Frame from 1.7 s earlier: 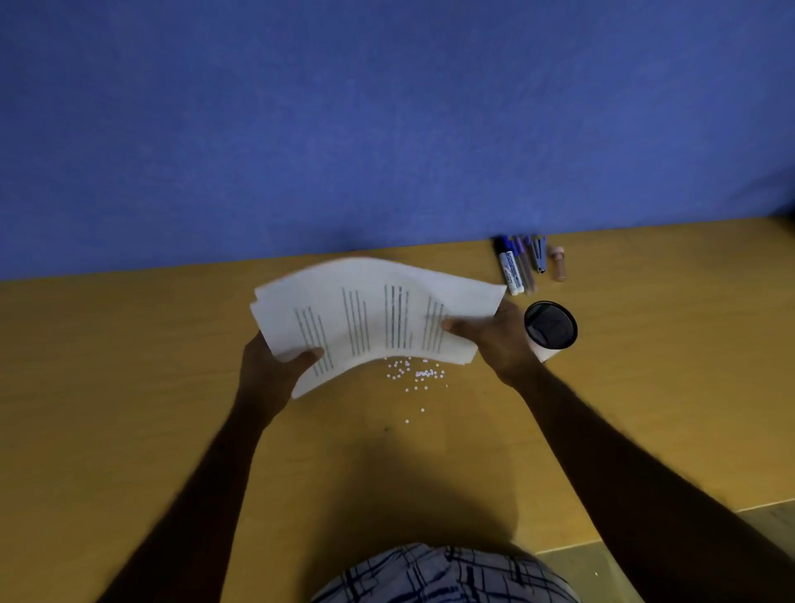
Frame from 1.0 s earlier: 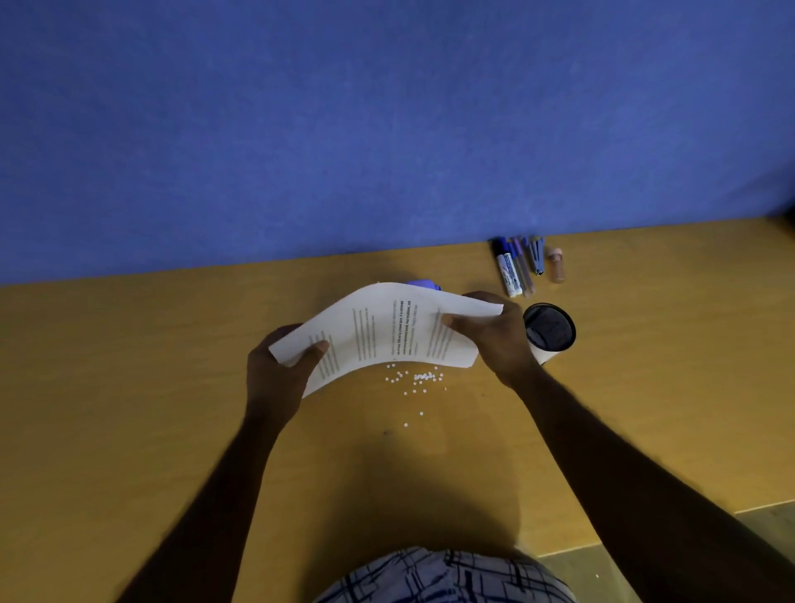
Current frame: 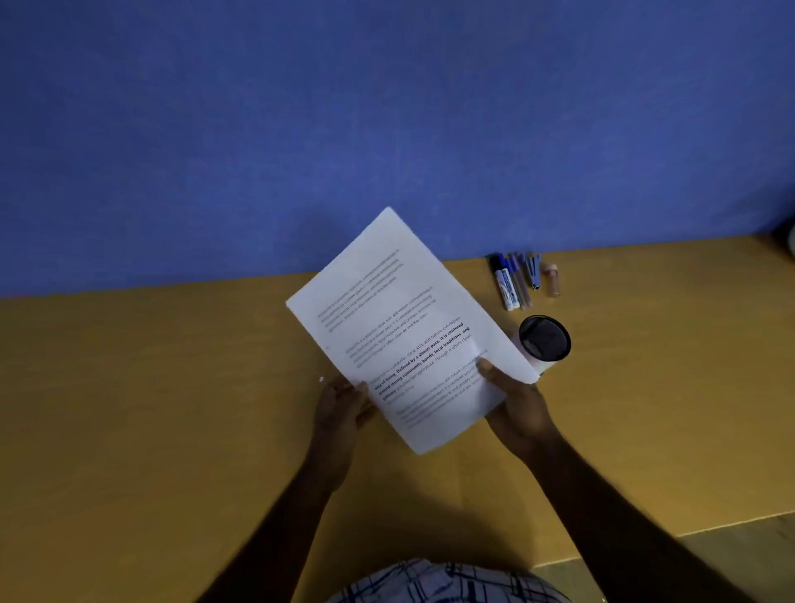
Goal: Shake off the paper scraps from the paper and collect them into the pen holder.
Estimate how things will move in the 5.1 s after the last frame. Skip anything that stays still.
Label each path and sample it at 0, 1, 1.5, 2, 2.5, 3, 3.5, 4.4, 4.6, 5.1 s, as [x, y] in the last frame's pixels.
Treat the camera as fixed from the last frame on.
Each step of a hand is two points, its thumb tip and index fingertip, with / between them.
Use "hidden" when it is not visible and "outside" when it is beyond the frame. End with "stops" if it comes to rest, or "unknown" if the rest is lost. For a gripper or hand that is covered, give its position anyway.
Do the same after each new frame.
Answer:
stack of printed white paper: [404, 334] [357, 375] [281, 433] [241, 472] stops
left hand: [365, 387]/[369, 376] [293, 382]/[296, 370] [220, 438]/[225, 426] [177, 482]/[183, 469] [186, 472]/[173, 473] [307, 410]/[302, 385] [363, 390]/[345, 357] [398, 429]/[385, 384] [408, 435]/[399, 385] [408, 421]/[372, 377]
right hand: [479, 367]/[474, 342] [421, 394]/[415, 383] [348, 433]/[343, 429] [303, 467]/[306, 454] [306, 461]/[321, 455] [365, 403]/[368, 399] [355, 321]/[374, 295] [400, 411]/[392, 383] [419, 415]/[409, 382] [434, 418]/[448, 374]

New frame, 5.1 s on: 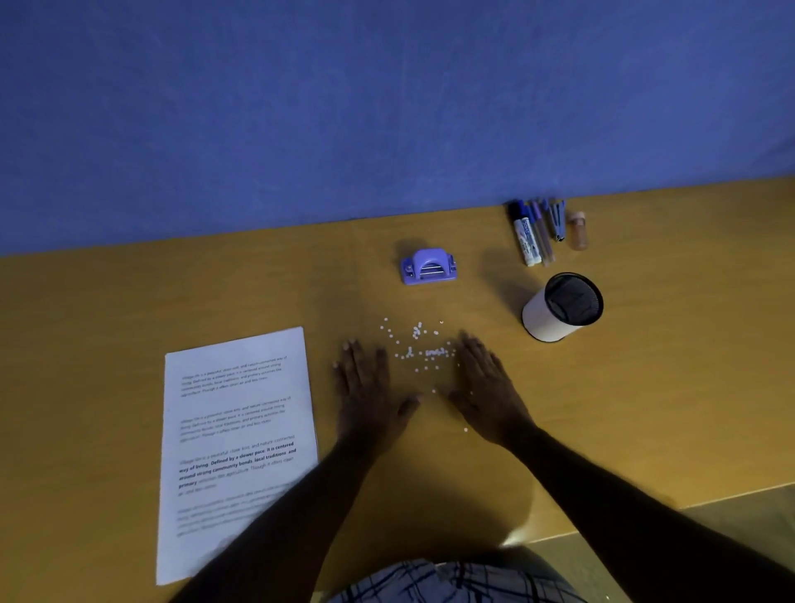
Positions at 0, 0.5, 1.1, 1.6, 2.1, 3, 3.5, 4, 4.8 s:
small white paper scraps: [422, 348] [424, 351] [426, 353] [425, 367] [409, 382] [430, 380] stops
left hand: [419, 392]/[378, 344] [422, 401]/[406, 350] [419, 386]/[396, 329] [414, 407]/[397, 349] [407, 420]/[383, 364] [408, 386]/[391, 338] [429, 399]/[412, 351] [420, 382]/[401, 330] [404, 402]/[377, 351]
right hand: [447, 387]/[462, 340] [446, 393]/[440, 353] [431, 373]/[435, 320] [433, 396]/[425, 341] [428, 431]/[408, 381] [476, 379]/[470, 373] [470, 402]/[466, 389] [498, 430]/[486, 428] [482, 342]/[470, 337]

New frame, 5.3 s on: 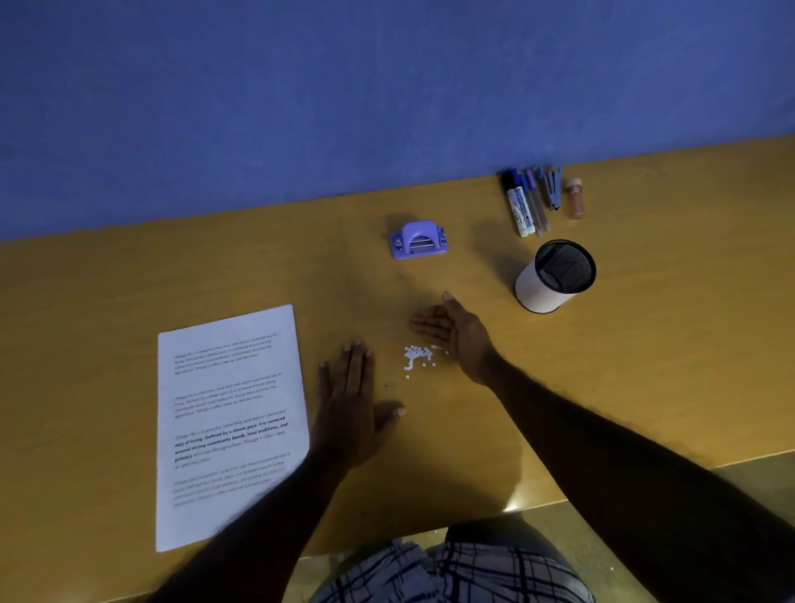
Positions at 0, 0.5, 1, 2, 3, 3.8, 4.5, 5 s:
small white paper scraps: [417, 354] [419, 358] [428, 361] [417, 369] [413, 368] stops
left hand: [401, 407]/[367, 355] [422, 413]/[391, 345] [434, 406]/[416, 343] [422, 409]/[400, 348] [391, 400]/[375, 355] [385, 409]/[371, 358] stops
right hand: [442, 295]/[418, 315] [519, 316]/[478, 327] [488, 330]/[455, 341] [479, 310]/[446, 333] [423, 391]/[425, 373] [412, 396]/[417, 353] [423, 399]/[409, 378] [414, 376]/[407, 370]

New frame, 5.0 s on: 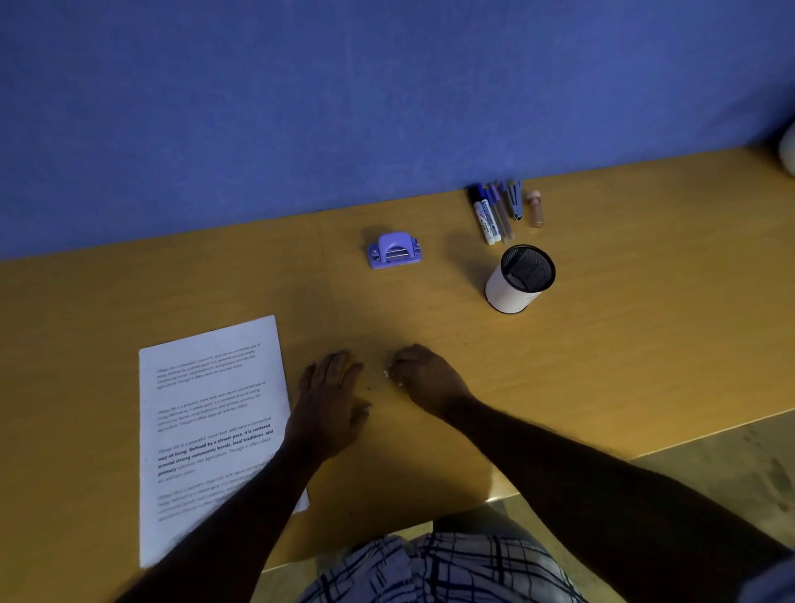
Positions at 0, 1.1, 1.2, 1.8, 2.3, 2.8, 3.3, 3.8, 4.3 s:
small white paper scraps: [389, 373] [530, 258] [526, 260] [457, 320] [397, 373] stops
left hand: [368, 407]/[357, 365] [439, 366]/[438, 326] [439, 364]/[438, 325] [424, 359]/[423, 326] [385, 359]/[382, 343] [379, 372]/[376, 360] [391, 371]/[378, 361] [388, 378]/[386, 363] [393, 376]/[392, 365]
right hand: [395, 377]/[388, 372] [539, 259]/[537, 249] [544, 264]/[535, 254] [542, 262]/[529, 256] [533, 258]/[526, 252] [418, 391]/[429, 359] [401, 380]/[418, 360] [409, 377]/[406, 355] [404, 369]/[400, 360]

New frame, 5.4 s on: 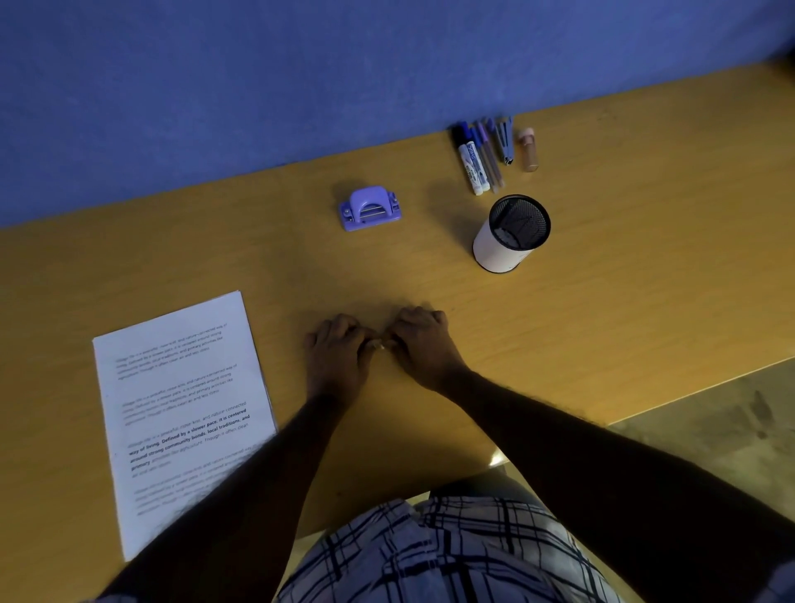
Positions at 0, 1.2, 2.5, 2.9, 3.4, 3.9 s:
small white paper scraps: [383, 344] [524, 213] [382, 342] [382, 342] [380, 344] [375, 342]
left hand: [372, 343]/[367, 340] [523, 201]/[519, 204] [397, 273]/[406, 261] [356, 339]/[360, 331] [369, 349]/[368, 341] [371, 341]/[370, 337]
right hand: [387, 340]/[390, 339] [539, 213]/[534, 221] [527, 255]/[514, 241] [435, 329]/[430, 321] [384, 353]/[384, 328] [380, 346]/[379, 335]

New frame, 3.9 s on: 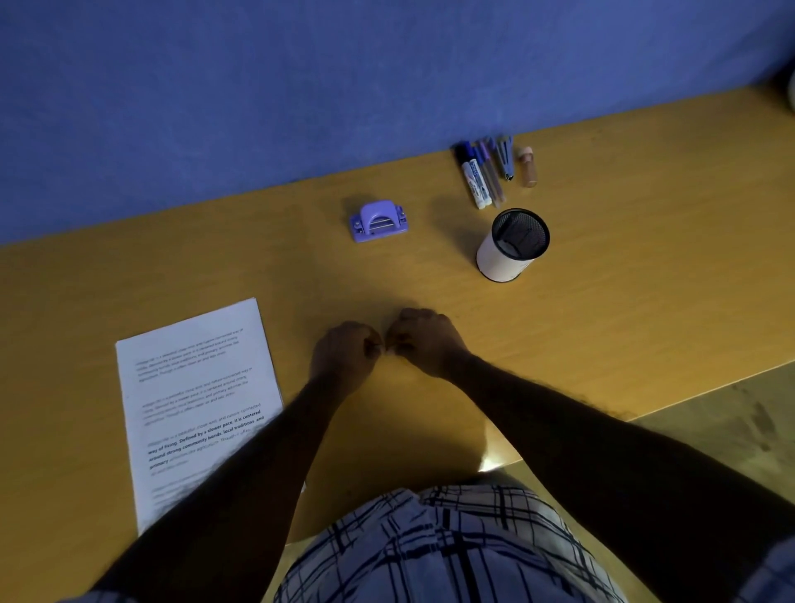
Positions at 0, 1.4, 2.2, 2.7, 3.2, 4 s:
small white paper scraps: [384, 347] hidden [514, 247] stops
left hand: [380, 346]/[379, 342] [495, 218]/[485, 223] [509, 222]/[519, 218] [432, 279]/[438, 271] [374, 329]/[375, 316] [372, 337]/[373, 329]
right hand: [389, 350]/[388, 340] [538, 217]/[532, 223] [556, 225]/[543, 220] [494, 273]/[487, 269] [407, 336]/[412, 326] [429, 320]/[427, 321]

